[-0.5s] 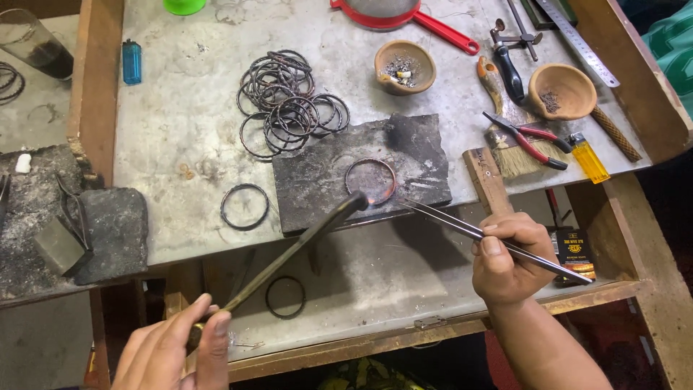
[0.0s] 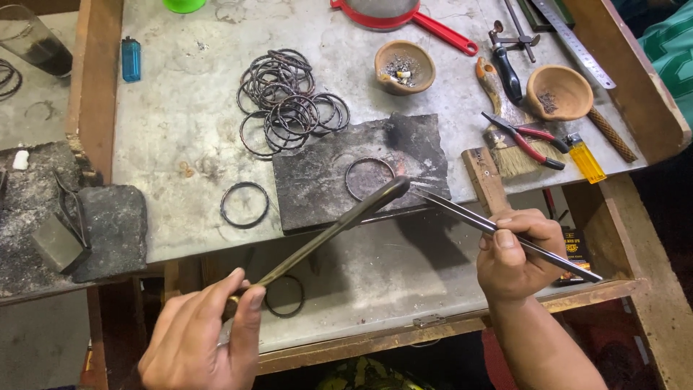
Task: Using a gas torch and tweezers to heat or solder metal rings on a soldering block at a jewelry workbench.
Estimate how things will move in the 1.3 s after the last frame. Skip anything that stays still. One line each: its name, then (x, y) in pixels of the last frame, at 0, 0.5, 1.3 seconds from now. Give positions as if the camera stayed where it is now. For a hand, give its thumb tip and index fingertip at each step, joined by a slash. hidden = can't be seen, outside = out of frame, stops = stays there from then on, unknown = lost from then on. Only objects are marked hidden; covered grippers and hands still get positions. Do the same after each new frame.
gas torch with long metal neck: (315, 243) (272, 268) (257, 254)
left hand: (258, 286)/(240, 273) (210, 319)/(197, 302) (195, 317)/(185, 298)

